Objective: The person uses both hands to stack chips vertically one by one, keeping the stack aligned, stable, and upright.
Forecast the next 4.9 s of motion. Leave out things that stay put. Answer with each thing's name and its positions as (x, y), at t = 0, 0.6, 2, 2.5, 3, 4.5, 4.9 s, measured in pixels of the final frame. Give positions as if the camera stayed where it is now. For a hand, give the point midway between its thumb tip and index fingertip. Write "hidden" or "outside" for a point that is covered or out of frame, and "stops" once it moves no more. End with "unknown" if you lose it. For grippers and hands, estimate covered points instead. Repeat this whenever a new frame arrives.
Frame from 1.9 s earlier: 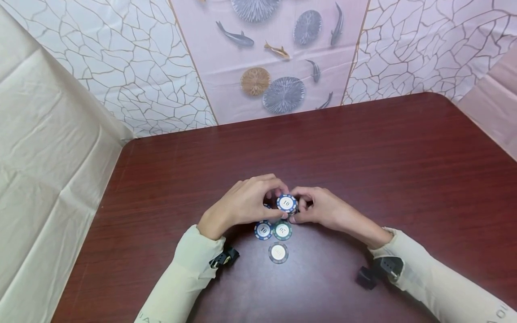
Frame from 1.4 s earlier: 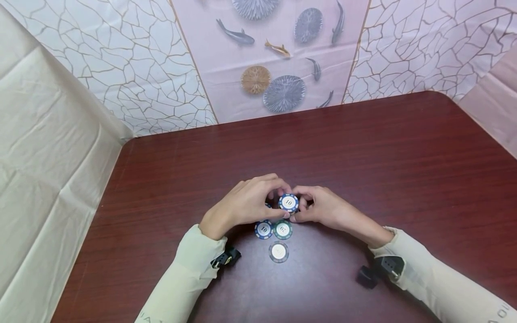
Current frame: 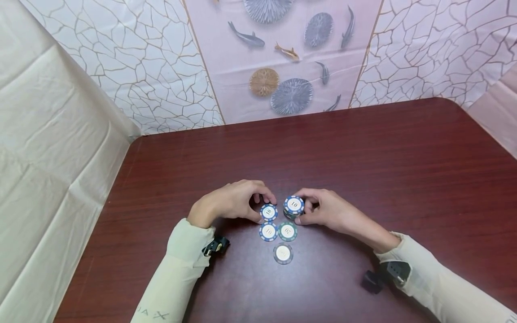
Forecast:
blue poker chip: (269, 213) (267, 211) (285, 199) (292, 202) stops
left hand: (274, 213) (273, 212) (290, 201) (296, 203) (299, 204) (284, 215) (275, 234)

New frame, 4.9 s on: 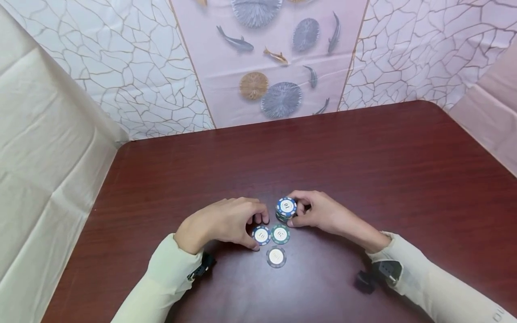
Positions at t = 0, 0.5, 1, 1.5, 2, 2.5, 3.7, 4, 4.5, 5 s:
blue poker chip: (261, 235) (260, 236) (259, 228) (255, 226) (259, 217) (264, 203) (286, 205) stops
left hand: (267, 236) (263, 235) (265, 230) (261, 229) (266, 220) (270, 206) (291, 206) (292, 207) (291, 207) (287, 200)

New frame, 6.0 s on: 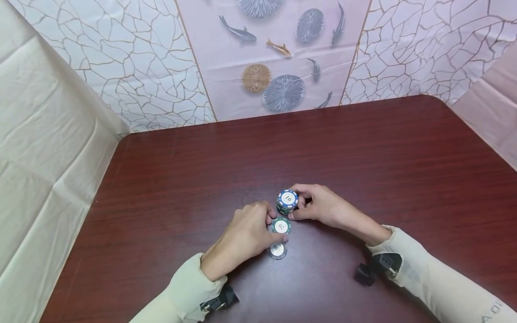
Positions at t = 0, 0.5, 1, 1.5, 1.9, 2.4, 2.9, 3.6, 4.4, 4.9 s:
green poker chip: (281, 227) (281, 228) (277, 223) (274, 220) (269, 216) (271, 210) (280, 195) (286, 196) stops
left hand: (286, 228) (285, 227) (287, 225) (281, 224) (277, 218) (278, 213) (286, 199) (293, 197) (293, 199) (293, 201)

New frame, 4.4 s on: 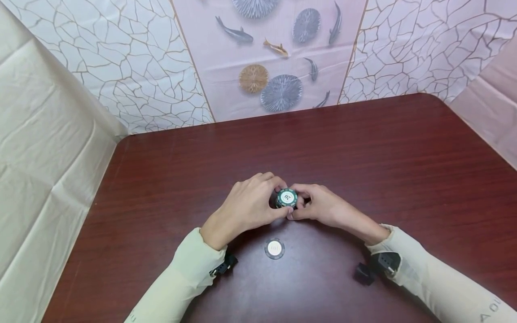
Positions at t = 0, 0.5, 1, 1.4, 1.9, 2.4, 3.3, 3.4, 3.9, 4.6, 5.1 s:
black poker chip: (275, 248) (275, 248) (275, 248) (275, 248) (275, 248) (274, 248) (276, 230) (275, 224) (278, 200) (284, 194) (290, 197)
left hand: (291, 199) (292, 201) (280, 197) (279, 225) (279, 247) (279, 249) (282, 231) (281, 226) (283, 202) (289, 197) (293, 198)

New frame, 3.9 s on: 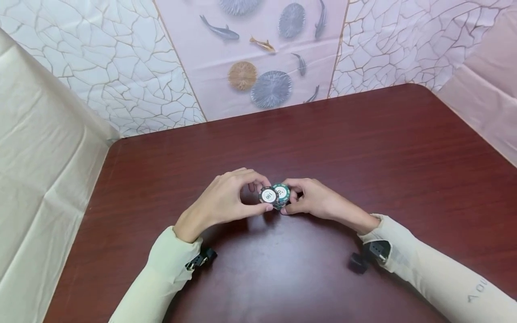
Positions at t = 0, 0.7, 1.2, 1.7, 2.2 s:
black poker chip: (269, 196) (275, 190) (281, 193) stops
left hand: (274, 198) (280, 192) stops

